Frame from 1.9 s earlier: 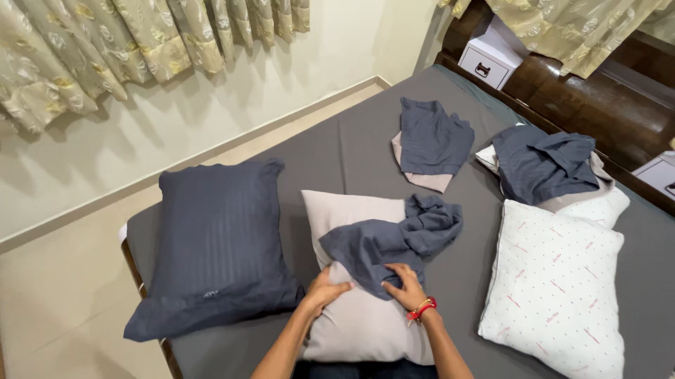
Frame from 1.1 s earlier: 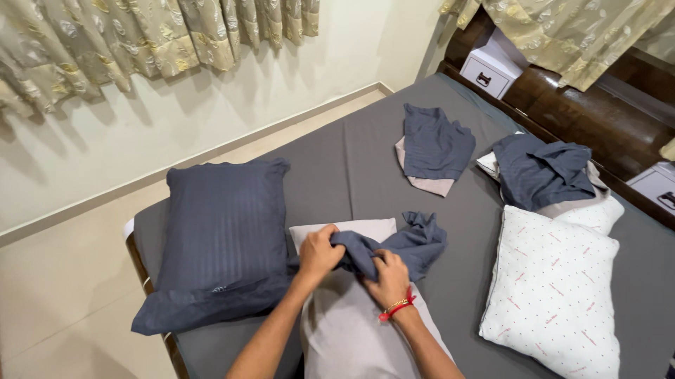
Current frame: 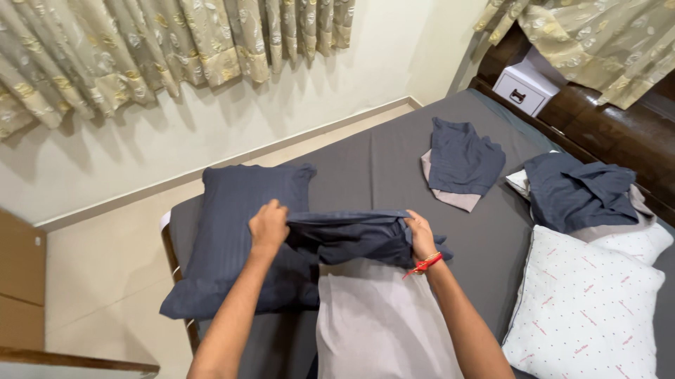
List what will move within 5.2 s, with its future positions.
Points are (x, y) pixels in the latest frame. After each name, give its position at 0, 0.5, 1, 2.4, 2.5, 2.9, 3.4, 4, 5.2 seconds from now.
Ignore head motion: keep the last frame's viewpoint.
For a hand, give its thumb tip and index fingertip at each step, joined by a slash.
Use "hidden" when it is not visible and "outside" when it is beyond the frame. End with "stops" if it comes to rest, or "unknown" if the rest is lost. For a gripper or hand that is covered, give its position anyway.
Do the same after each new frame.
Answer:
pale pinkish-grey pillow: (382, 328) (382, 328) (382, 328) (380, 336) (377, 329) (384, 310) (387, 319) (385, 323) (388, 347)
dark blue pillowcase: (356, 238) (380, 181) (377, 228) (373, 222) (375, 221) (373, 214) (369, 214) (376, 215) (373, 226)
left hand: (282, 221)/(285, 216) (312, 139)/(310, 126) (329, 260)/(315, 238) (337, 251)/(340, 238) (341, 243)/(343, 229) (345, 243)/(339, 229) (342, 254)/(333, 248) (366, 264)/(367, 254) (405, 281)/(406, 267)
right hand: (402, 216)/(394, 217) (427, 160)/(425, 146) (423, 270)/(417, 258) (383, 281)/(388, 273) (359, 277)/(371, 269) (374, 274)/(393, 267) (381, 274)/(398, 271) (380, 269)/(393, 254) (436, 281)/(442, 277)

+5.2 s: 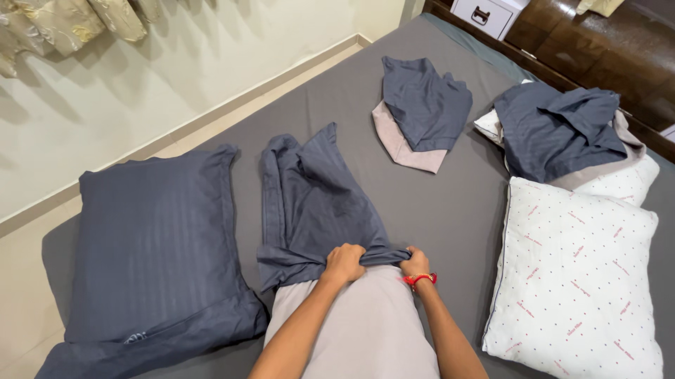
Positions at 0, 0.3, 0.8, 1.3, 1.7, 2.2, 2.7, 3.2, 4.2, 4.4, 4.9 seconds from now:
pale pinkish-grey pillow: (359, 332) (359, 332) (359, 332) (359, 332) (359, 332) (359, 332) (359, 332) (358, 346) outside (354, 370) (356, 361)
dark blue pillowcase: (319, 211) (317, 216) (313, 223) (330, 234) (318, 234) (323, 228) (326, 229) (318, 241) (319, 275) (322, 261) (327, 253)
left hand: (362, 269)/(362, 253) (359, 268)/(363, 260) (360, 272)/(364, 270) (335, 281)/(341, 274) (327, 300)/(331, 293) (282, 292)/(282, 277) (276, 296)/(273, 283) (276, 325)/(263, 309) (285, 352)/(286, 341) (288, 326)/(288, 318) (274, 314)/(277, 302)
right hand: (400, 256)/(405, 250) (401, 256)/(399, 238) (394, 269)/(394, 259) (432, 321)/(437, 316) (370, 294)/(369, 279) (403, 281)/(400, 272) (399, 294)/(403, 273) (403, 322)/(413, 297) (405, 328)/(408, 320) (399, 319)/(402, 309) (425, 341)/(425, 316)

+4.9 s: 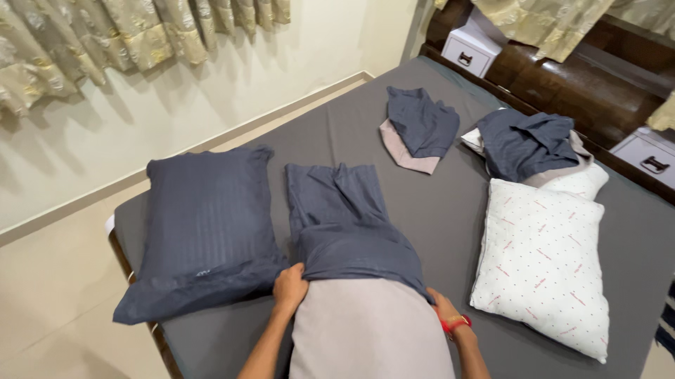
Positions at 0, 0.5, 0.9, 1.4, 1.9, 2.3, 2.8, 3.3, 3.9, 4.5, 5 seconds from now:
dark blue pillowcase: (346, 230) (348, 232) (351, 238) (360, 238) (361, 246) (362, 241) (359, 239) (370, 248) (364, 247) (360, 245) (370, 254)
left hand: (301, 277)/(303, 269) (336, 275)/(334, 245) (347, 296)/(345, 290) (341, 264)/(340, 262) (322, 264)/(320, 260) (324, 272)/(322, 271) (335, 262)/(334, 256) (327, 267)/(324, 262) (319, 271)/(315, 273) (339, 266)/(342, 264) (337, 268)/(332, 267)
right hand: (427, 303)/(426, 285) (430, 289)/(419, 269) (414, 279)/(404, 264) (406, 284)/(408, 284) (400, 292)/(402, 291) (425, 280)/(427, 284) (410, 274)/(409, 268) (415, 284)/(415, 286) (427, 281)/(428, 289) (404, 271)/(404, 270) (414, 291)/(415, 294)

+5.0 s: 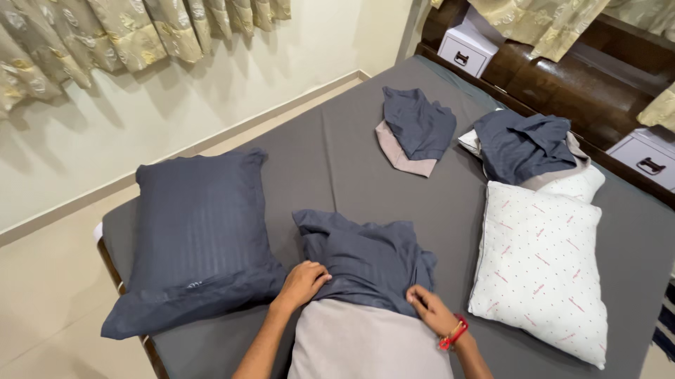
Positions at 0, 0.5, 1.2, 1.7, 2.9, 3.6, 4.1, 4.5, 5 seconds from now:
left hand: (330, 276)/(326, 275) (321, 280)/(315, 282) (299, 270)/(306, 280) (318, 259)/(316, 257) (352, 270)/(346, 266) (361, 237)/(354, 237) (352, 234)/(347, 232) (354, 236)/(351, 234) (328, 265)/(324, 261)
right hand: (409, 298)/(410, 301) (418, 293)/(420, 295) (430, 288)/(427, 301) (407, 273)/(411, 272) (418, 298)/(415, 305) (419, 291)/(419, 300) (414, 295)/(412, 286) (420, 319)/(417, 314) (414, 299)/(415, 299)

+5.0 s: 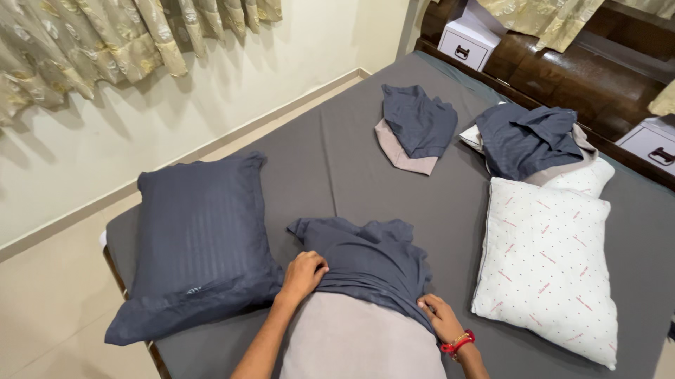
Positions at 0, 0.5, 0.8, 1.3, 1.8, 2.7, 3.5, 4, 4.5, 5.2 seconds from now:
dark blue pillowcase: (361, 263) (353, 260) (359, 259) (360, 267) (371, 269) (377, 269) (369, 274) (363, 270) stops
left hand: (328, 268)/(325, 265) (311, 270)/(310, 268) (314, 277)/(312, 277) (326, 267)/(322, 260) (332, 265)/(331, 264) (351, 255)/(345, 243) (358, 250)/(351, 245) (322, 270)/(321, 269) (317, 268)/(316, 265) (302, 263)/(309, 271)
right hand: (418, 301)/(419, 301) (389, 283)/(392, 286) (402, 274)/(406, 279) (407, 290)/(408, 284) (422, 301)/(423, 299) (419, 276)/(428, 285) (431, 320)/(433, 311) (408, 294)/(410, 295) (412, 288)/(416, 281) (426, 272)/(430, 266)

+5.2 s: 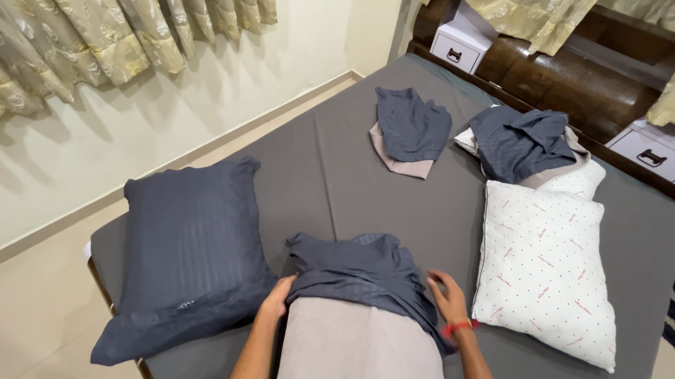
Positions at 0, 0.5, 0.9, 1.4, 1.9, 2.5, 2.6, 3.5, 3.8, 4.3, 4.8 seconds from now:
pale pinkish-grey pillow: (361, 337) (360, 335) (362, 338) (370, 346) (356, 339) (333, 287) (340, 292) (372, 325) (365, 334) (376, 341) (380, 347)
dark blue pillowcase: (359, 274) (355, 266) (365, 272) (372, 273) (342, 251) (341, 177) (336, 179) (374, 241) (364, 248) (369, 254) (384, 253)
left hand: (299, 272)/(307, 279) (293, 257)/(291, 265) (329, 258)/(328, 256) (371, 284)/(359, 252) (378, 279)/(370, 261) (306, 211)/(308, 210) (303, 226)/(306, 225) (339, 262)/(335, 263) (339, 281)/(333, 278) (336, 286)/(333, 280) (372, 286)/(374, 273)
right hand: (428, 280)/(431, 273) (404, 282)/(406, 282) (411, 296)/(415, 294) (420, 297)/(425, 294) (401, 269)/(396, 251) (385, 267)/(367, 265) (409, 253)/(397, 251) (427, 273)/(426, 272) (397, 287)/(399, 269) (431, 305)/(438, 291) (408, 290)/(413, 277)

